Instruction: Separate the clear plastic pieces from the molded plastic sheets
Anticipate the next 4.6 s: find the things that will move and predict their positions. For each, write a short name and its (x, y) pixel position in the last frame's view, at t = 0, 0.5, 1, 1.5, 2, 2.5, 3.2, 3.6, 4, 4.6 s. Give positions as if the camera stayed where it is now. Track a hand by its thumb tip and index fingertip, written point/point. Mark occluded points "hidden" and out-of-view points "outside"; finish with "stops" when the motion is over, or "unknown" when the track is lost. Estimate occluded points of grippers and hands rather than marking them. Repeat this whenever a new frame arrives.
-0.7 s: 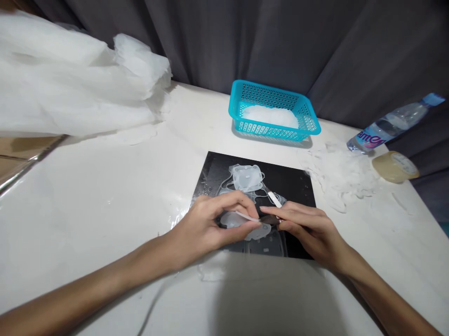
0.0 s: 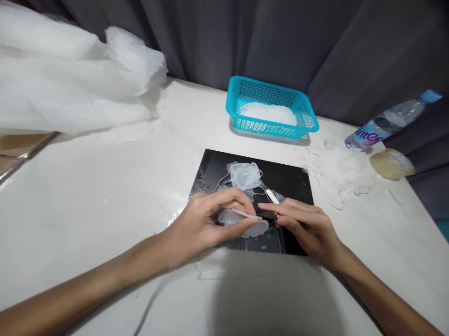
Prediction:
pink thread snips: (271, 216) (276, 215) (278, 214) (293, 219) (309, 191) (299, 174) (301, 174) (312, 172) stops
left hand: (256, 222)/(251, 220) (254, 222)/(254, 217) (252, 223)/(255, 220) (255, 229)/(249, 223) (257, 226)/(250, 226) (256, 227)/(258, 223) (254, 225)/(256, 221) (254, 221)/(250, 210) (256, 221)/(239, 209) (256, 222)/(247, 216)
right hand: (279, 219)/(261, 204) (282, 217)/(263, 203) (285, 217)/(265, 204) (264, 223)/(261, 225) (284, 189)/(284, 196) (292, 179)/(294, 171) (296, 176)/(294, 172) (288, 187)/(282, 181) (266, 223)/(253, 212) (265, 225)/(262, 225)

